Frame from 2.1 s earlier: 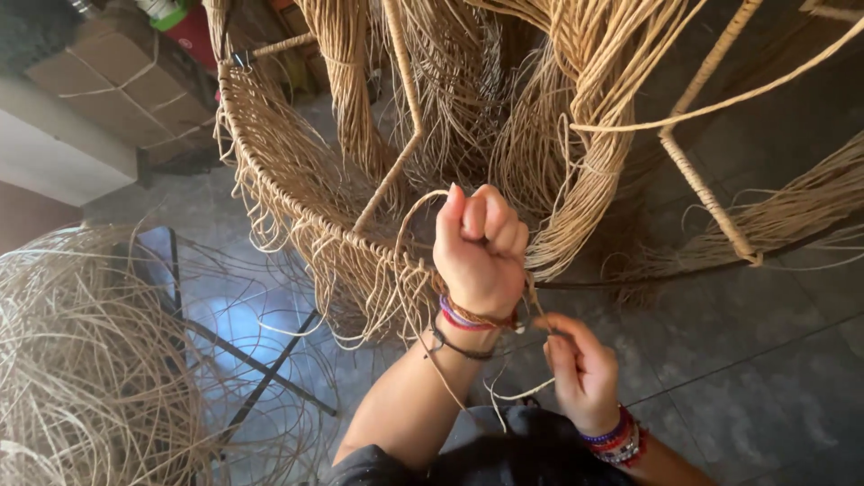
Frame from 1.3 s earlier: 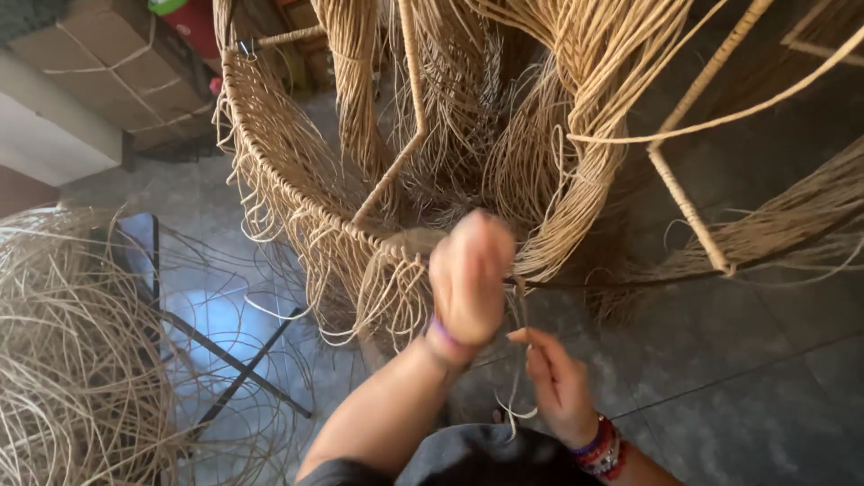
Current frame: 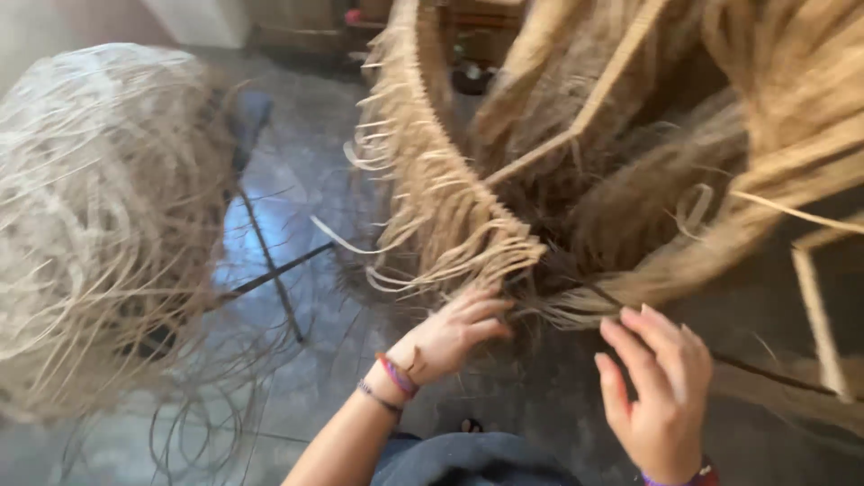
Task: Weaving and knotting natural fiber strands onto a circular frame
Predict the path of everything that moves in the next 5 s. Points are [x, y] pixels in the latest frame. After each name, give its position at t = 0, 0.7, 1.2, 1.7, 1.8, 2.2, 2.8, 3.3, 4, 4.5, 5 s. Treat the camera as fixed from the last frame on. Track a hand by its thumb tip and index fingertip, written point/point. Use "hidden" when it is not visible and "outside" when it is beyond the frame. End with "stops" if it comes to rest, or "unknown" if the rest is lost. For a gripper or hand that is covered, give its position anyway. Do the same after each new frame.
tan fiber strand: hidden hidden hidden hidden hidden hidden [54, 177] [21, 243] [93, 251] [84, 252] [92, 249]
left hand: [476, 340]/[511, 335] [135, 380]/[156, 371] outside outside outside outside outside [22, 200]/[39, 192] [19, 211]/[55, 219] [39, 201]/[36, 220] [43, 204]/[43, 225]
right hand: [603, 354]/[604, 326] [189, 393]/[168, 368] [69, 341]/[26, 320] [15, 288]/outside [5, 285]/outside [34, 209]/[30, 179] [54, 186]/[54, 176] [35, 247]/[56, 260] [148, 264]/[155, 263] [127, 281]/[134, 268] [134, 279]/[137, 274]

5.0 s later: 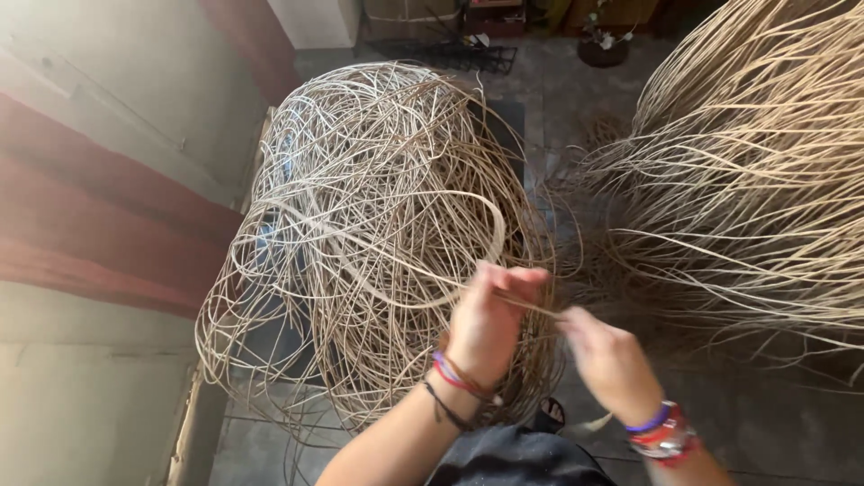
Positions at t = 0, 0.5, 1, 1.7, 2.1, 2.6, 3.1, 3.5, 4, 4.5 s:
tan fiber strand: [533, 306] [549, 315] [580, 326] [608, 310] [655, 369] [857, 471] outside outside outside outside
left hand: [487, 264]/[515, 290] [493, 281]/[513, 292] [545, 305]/[562, 315] [550, 303]/[566, 315] [603, 330]/[618, 347] [837, 447]/[849, 473] outside outside outside outside
right hand: [563, 333]/[557, 326] [605, 324]/[593, 344] [634, 341]/[615, 337] [697, 364]/[675, 353] [726, 409]/[702, 391] outside/[845, 467] outside outside outside outside

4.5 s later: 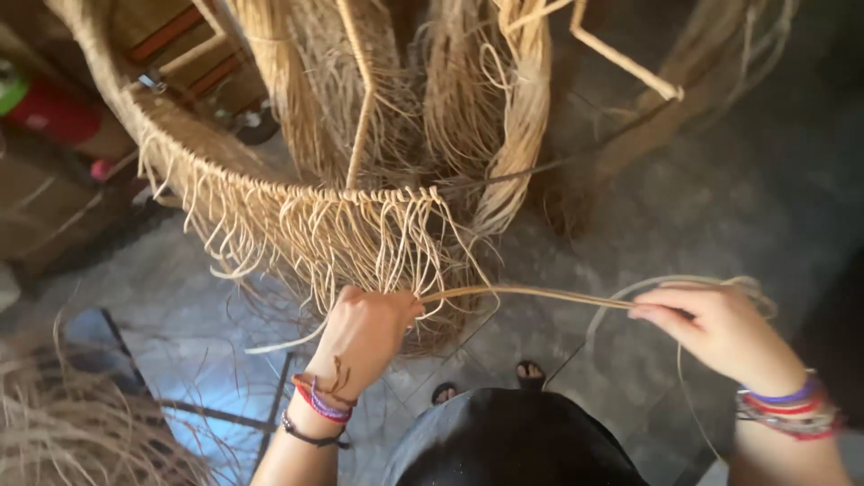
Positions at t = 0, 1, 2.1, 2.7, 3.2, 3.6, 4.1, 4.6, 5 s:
tan fiber strand: [540, 292] [581, 292] [570, 293] [562, 280] [565, 291] [568, 266] [489, 142] [561, 187] [587, 188]
left hand: [432, 312]/[409, 309] [565, 317]/[555, 326] [564, 315]/[550, 320] [550, 309]/[541, 309] [541, 308]/[535, 316] [550, 298]/[543, 287] [546, 242]/[539, 200] [568, 249]/[556, 264] [598, 185]/[589, 196]
right hand: [639, 318]/[629, 315] [603, 279]/[605, 282] [590, 280]/[590, 286] [591, 264]/[587, 274] [603, 272]/[611, 275] [602, 242]/[600, 245] [564, 144]/[558, 135] [596, 225]/[570, 217] [589, 231]/[597, 225]

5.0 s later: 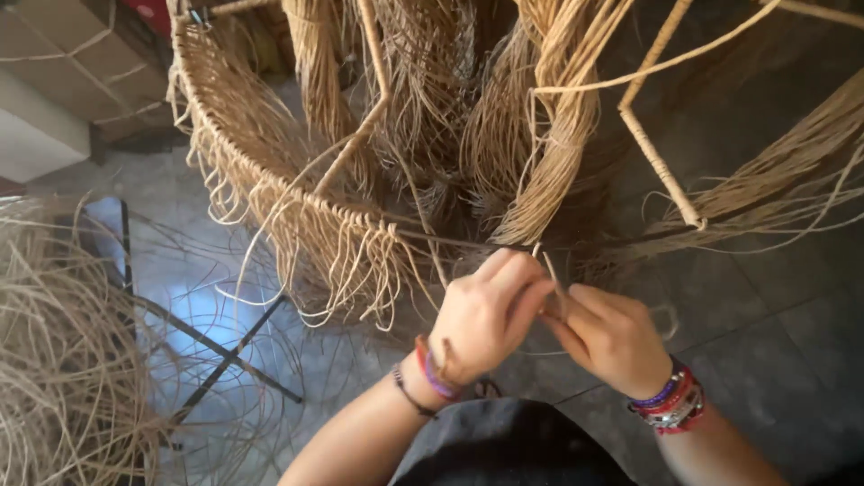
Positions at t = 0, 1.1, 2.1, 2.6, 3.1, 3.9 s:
tan fiber strand: [551, 277] [538, 308] [549, 293] [555, 291] [555, 291] [515, 293]
left hand: [548, 283]/[537, 290] [509, 360]/[496, 330] [555, 328]/[563, 289] [562, 318]/[560, 292] [511, 327]/[513, 320] [499, 359]/[508, 294]
right hand: [544, 317]/[556, 314] [560, 303]/[542, 304] [570, 306]/[557, 303] [570, 301]/[563, 316] [565, 312]/[559, 328] [525, 319]/[517, 330]

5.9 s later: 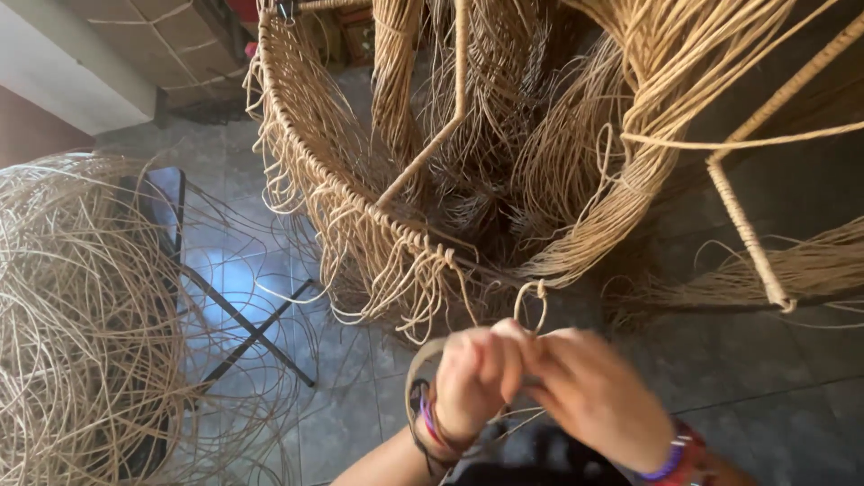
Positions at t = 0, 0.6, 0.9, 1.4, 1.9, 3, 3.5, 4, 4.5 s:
tan fiber strand: [527, 317] [494, 304] [441, 280] [494, 308] stops
left hand: [474, 346]/[490, 387] [450, 336]/[465, 366] [457, 303]/[472, 303] [352, 400]/[386, 384] outside outside outside outside [88, 406]/[86, 378]
right hand: [528, 385]/[530, 343] [567, 290]/[566, 277] [579, 290]/[573, 278] [411, 392]/[389, 370] outside outside [41, 318]/[9, 319] [44, 303]/[34, 299] [32, 315]/[25, 308]

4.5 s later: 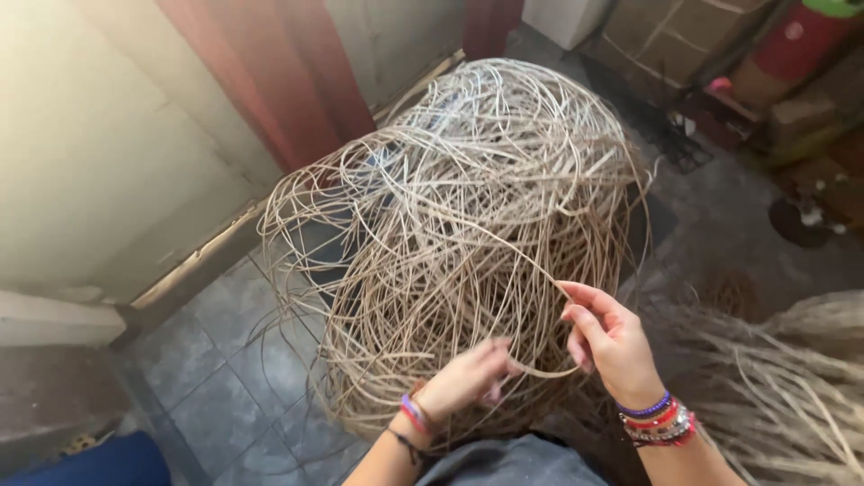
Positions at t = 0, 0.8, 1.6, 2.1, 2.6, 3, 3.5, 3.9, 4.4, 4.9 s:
tan fiber strand: [556, 286] [544, 381] outside outside outside outside outside outside outside outside
left hand: [493, 381]/[511, 358] outside outside outside outside outside outside outside outside outside
right hand: [571, 309]/[560, 285] [554, 421]/[546, 402] outside outside outside outside outside outside outside outside

